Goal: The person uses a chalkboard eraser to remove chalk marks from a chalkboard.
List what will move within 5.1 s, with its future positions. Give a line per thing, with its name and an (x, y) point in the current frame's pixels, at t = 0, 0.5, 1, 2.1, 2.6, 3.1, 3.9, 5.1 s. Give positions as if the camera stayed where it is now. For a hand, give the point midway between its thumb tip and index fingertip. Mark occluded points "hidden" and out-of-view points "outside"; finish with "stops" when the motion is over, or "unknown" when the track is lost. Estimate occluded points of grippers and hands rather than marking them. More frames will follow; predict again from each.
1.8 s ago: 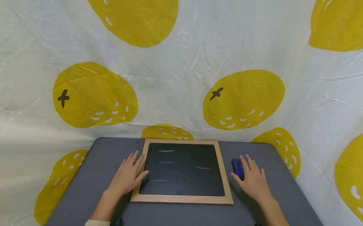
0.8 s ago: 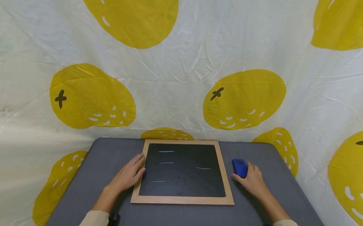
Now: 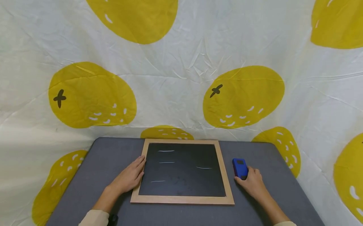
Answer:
blue chalkboard eraser: (240, 168) (240, 168) (239, 164) (222, 154) (215, 151) (210, 152) (195, 151) (174, 150)
right hand: (246, 174) (247, 174) (247, 169) (230, 157) (222, 153) (216, 153) (202, 152) (179, 150)

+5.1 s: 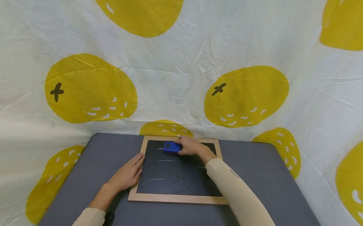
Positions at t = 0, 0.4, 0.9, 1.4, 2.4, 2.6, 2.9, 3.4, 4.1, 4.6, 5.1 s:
blue chalkboard eraser: (173, 148) (167, 147) (157, 148) (154, 147) (174, 149) (179, 149) (189, 149) (200, 150) (204, 151) (204, 156) (205, 165)
right hand: (179, 148) (172, 147) (163, 148) (160, 148) (181, 150) (186, 150) (196, 149) (208, 151) (212, 152) (212, 158) (213, 167)

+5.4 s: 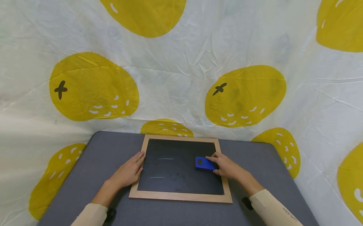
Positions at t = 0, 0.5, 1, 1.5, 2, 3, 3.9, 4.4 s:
blue chalkboard eraser: (205, 164) (205, 164) (195, 163) (181, 161) (168, 160) (154, 160) (182, 162) (200, 164)
right hand: (213, 165) (212, 165) (201, 165) (187, 162) (173, 161) (160, 160) (189, 164) (208, 166)

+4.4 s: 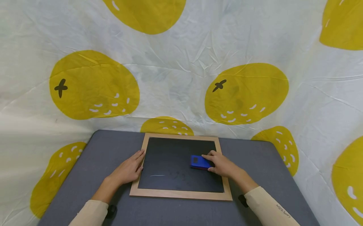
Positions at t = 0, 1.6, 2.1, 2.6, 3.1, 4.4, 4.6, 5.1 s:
blue chalkboard eraser: (201, 162) (197, 160) (175, 158) (159, 157) (152, 156) (191, 163) (200, 163) (207, 168)
right hand: (208, 163) (202, 161) (181, 159) (165, 158) (159, 158) (197, 165) (206, 166) (215, 170)

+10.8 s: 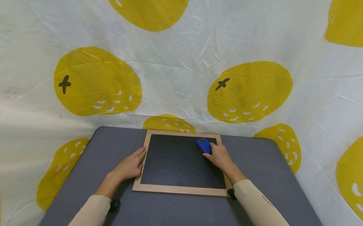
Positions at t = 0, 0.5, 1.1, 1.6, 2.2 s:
blue chalkboard eraser: (205, 146) (205, 144) (219, 142) (239, 151) hidden
right hand: (211, 149) (212, 149) (226, 146) (246, 156) unknown

